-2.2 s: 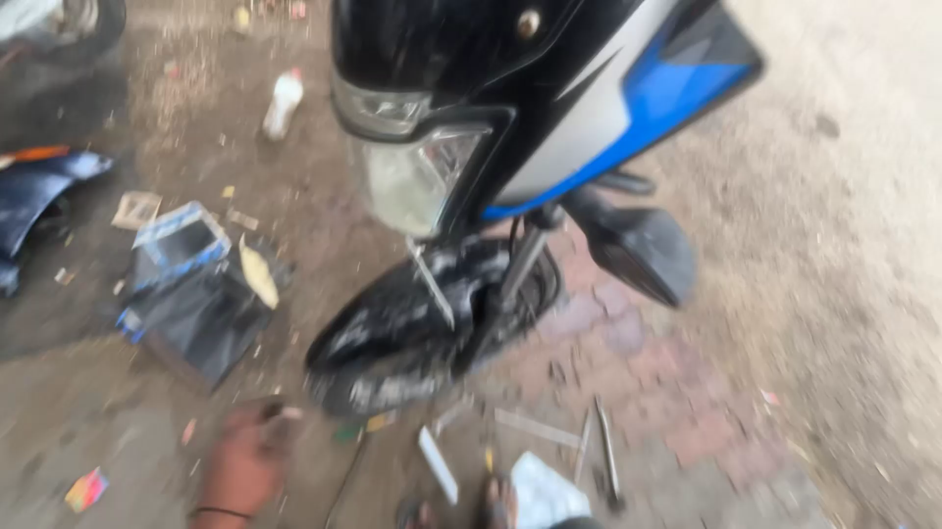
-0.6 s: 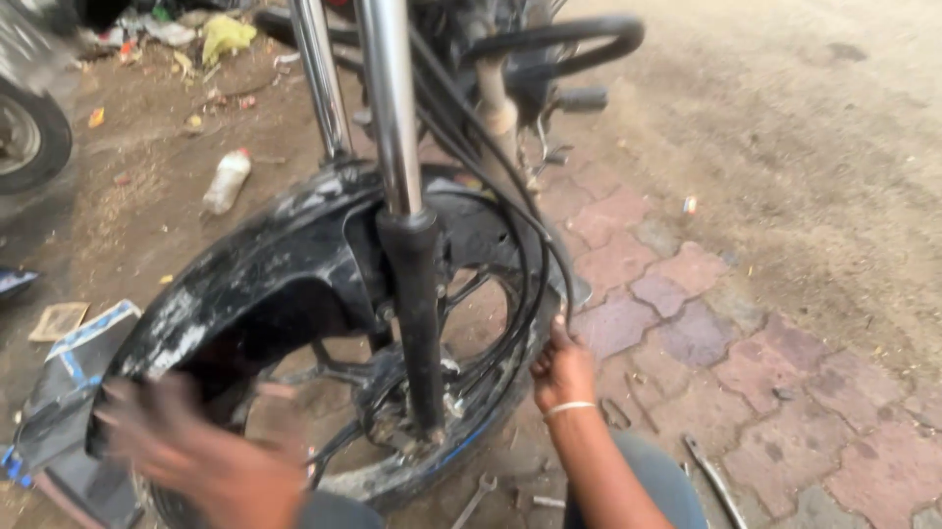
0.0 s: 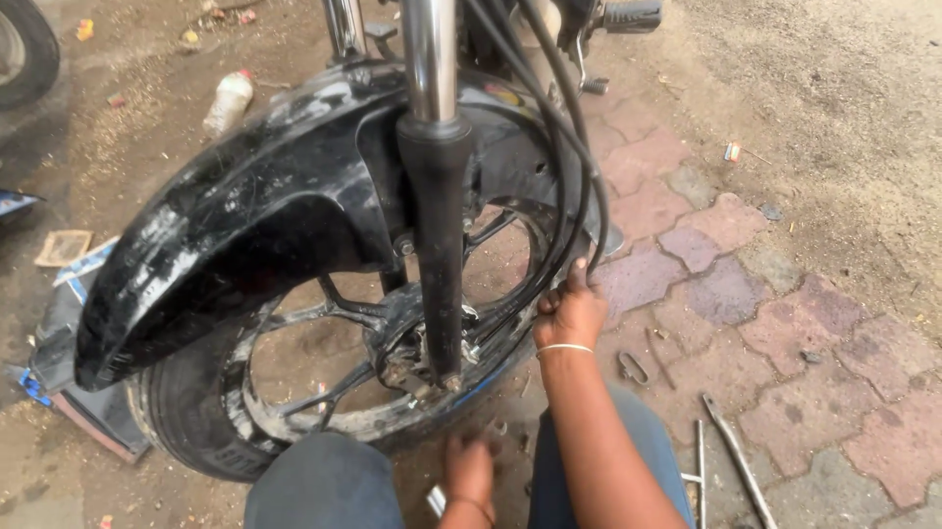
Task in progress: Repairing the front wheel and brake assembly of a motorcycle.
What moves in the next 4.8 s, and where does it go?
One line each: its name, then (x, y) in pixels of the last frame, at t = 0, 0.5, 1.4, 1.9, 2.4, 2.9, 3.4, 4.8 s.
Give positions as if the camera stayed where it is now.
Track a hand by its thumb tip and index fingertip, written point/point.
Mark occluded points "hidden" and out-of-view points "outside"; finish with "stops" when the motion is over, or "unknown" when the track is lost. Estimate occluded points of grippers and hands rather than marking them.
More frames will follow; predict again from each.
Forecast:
black front brake cable: (599, 253) (605, 252) (594, 248) (582, 271) (564, 275) (579, 274) (577, 263) (548, 287)
motorcycle front wheel with black fender: (375, 301) (371, 309) (371, 309) (376, 326) (363, 338) (364, 341) (365, 342) (359, 325)
left hand: (488, 424)/(482, 417) (470, 373)/(469, 369) (454, 358)/(474, 353) (464, 383)/(472, 377) (453, 390)/(449, 387) (461, 396)/(458, 391) (453, 400)/(468, 390) (461, 390)/(462, 381)
right hand: (582, 257)/(580, 273) (589, 259)/(583, 274) (574, 262)/(568, 277) (554, 290)/(556, 299) (550, 293)/(558, 298) (552, 295)/(552, 303) (554, 290)/(547, 311) (493, 339)/(503, 353)

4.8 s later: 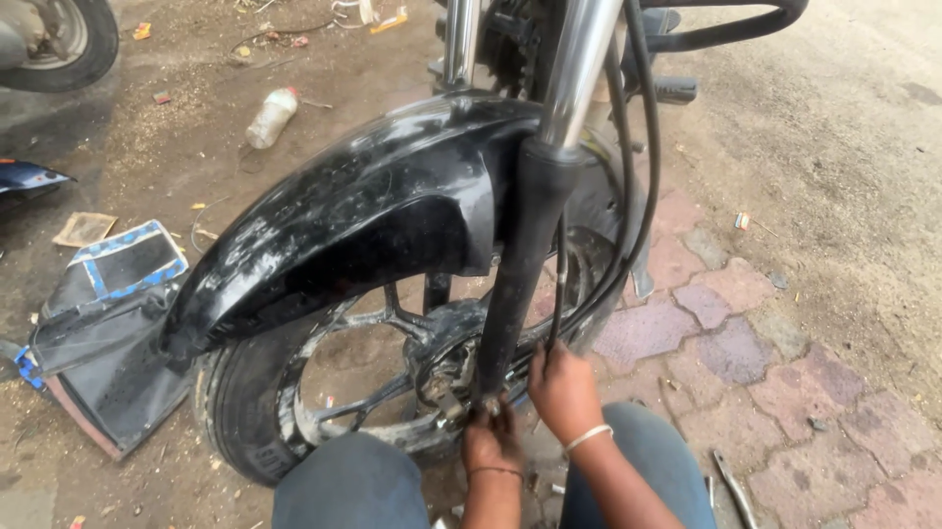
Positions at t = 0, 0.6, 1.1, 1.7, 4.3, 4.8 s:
black front brake cable: (592, 304) (616, 281) (621, 263) (621, 262) (618, 259) (614, 266)
motorcycle front wheel with black fender: (419, 320) (441, 327) stops
left hand: (482, 405)/(483, 396) (482, 393)/(491, 381) (473, 425)/(479, 416) (474, 434)/(472, 427) unknown
right hand: (537, 348)/(544, 363) (570, 265)/(560, 268) (597, 264)/(582, 286) (595, 275)/(584, 296) (598, 271)/(620, 225) (578, 279)/(622, 265)

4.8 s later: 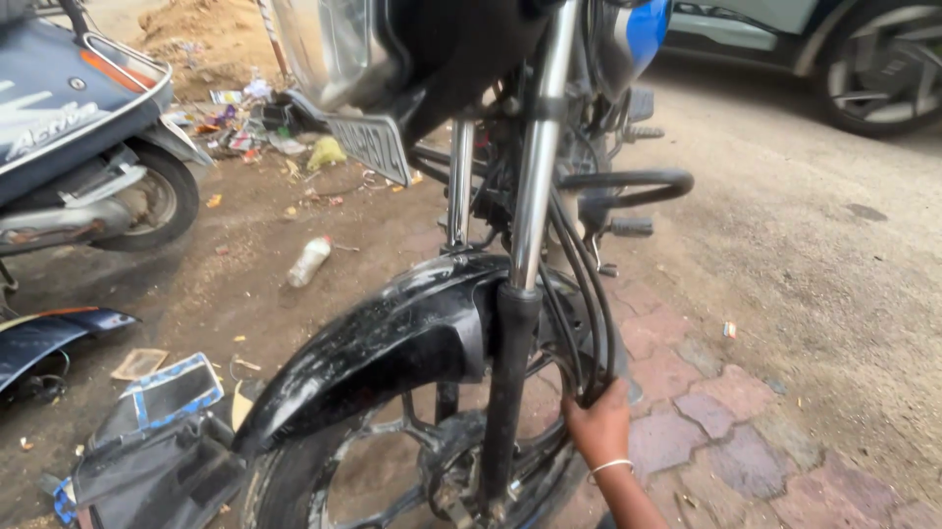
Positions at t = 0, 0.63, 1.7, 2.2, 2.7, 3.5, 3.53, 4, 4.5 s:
black front brake cable: (601, 382) (619, 383) (625, 377) (633, 380) (623, 389) (616, 394) (616, 395) (621, 389) (638, 395)
right hand: (569, 395)/(608, 381) (587, 388)/(599, 383) (517, 527)/(523, 517) (519, 524)/(511, 517) (566, 465)/(562, 472) (572, 464)/(569, 466) (571, 463)/(568, 465) (561, 463)/(558, 456) (658, 484)/(648, 473)

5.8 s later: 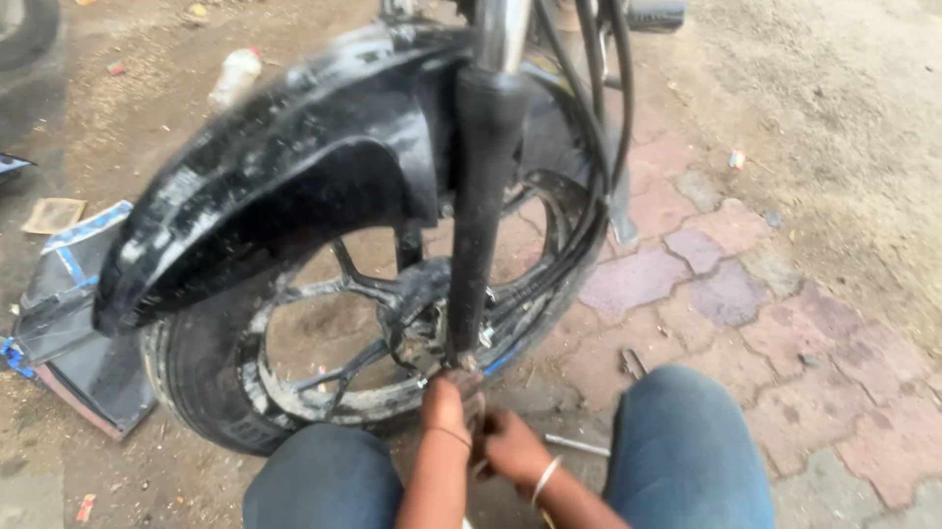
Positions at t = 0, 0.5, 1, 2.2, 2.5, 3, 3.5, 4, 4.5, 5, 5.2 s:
left hand: (450, 373)/(464, 370) (464, 374)/(470, 372) (468, 376)/(478, 374) (476, 389)/(474, 375) (473, 386)/(467, 373) (483, 384)/(477, 387) (460, 403)/(446, 388) (458, 393)/(453, 390) (450, 394)/(452, 382) (456, 400)/(452, 399) (450, 395)/(449, 390)
right hand: (471, 440)/(466, 435) (469, 426)/(466, 421) (465, 421)/(465, 423) (456, 399)/(451, 387) (460, 398)/(455, 391) (469, 382)/(461, 381) (480, 365)/(473, 371) (475, 370)/(468, 366) (464, 386)/(456, 390) (459, 375)/(454, 381) (455, 375)/(451, 382)

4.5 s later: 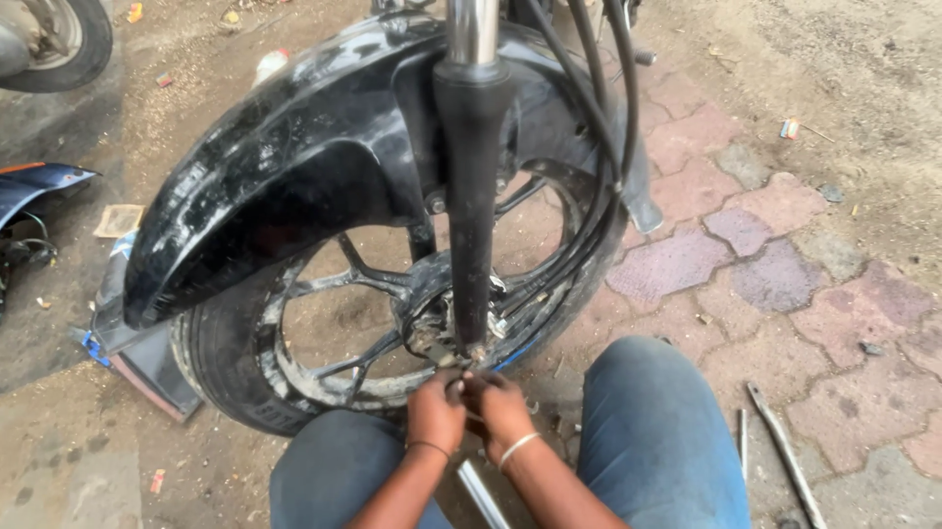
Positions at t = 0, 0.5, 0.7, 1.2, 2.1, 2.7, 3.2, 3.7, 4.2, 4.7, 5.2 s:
left hand: (458, 382)/(460, 370) (464, 388)/(461, 387) (458, 383)/(458, 378) (459, 388)/(457, 376) (453, 380)/(457, 363) (456, 374)/(458, 361) (468, 372)/(476, 358) (469, 380)/(473, 388) (472, 368)/(475, 373) (466, 366)/(478, 368) (465, 372)/(475, 375)
right hand: (469, 374)/(463, 378) (467, 363)/(463, 369) (464, 363)/(460, 370) (486, 343)/(485, 346) (481, 337)/(476, 338) (470, 349)/(463, 346) (473, 358)/(468, 359) (484, 362)/(481, 357) (481, 363)/(474, 364) (472, 366)/(465, 366) (477, 364)/(473, 365)

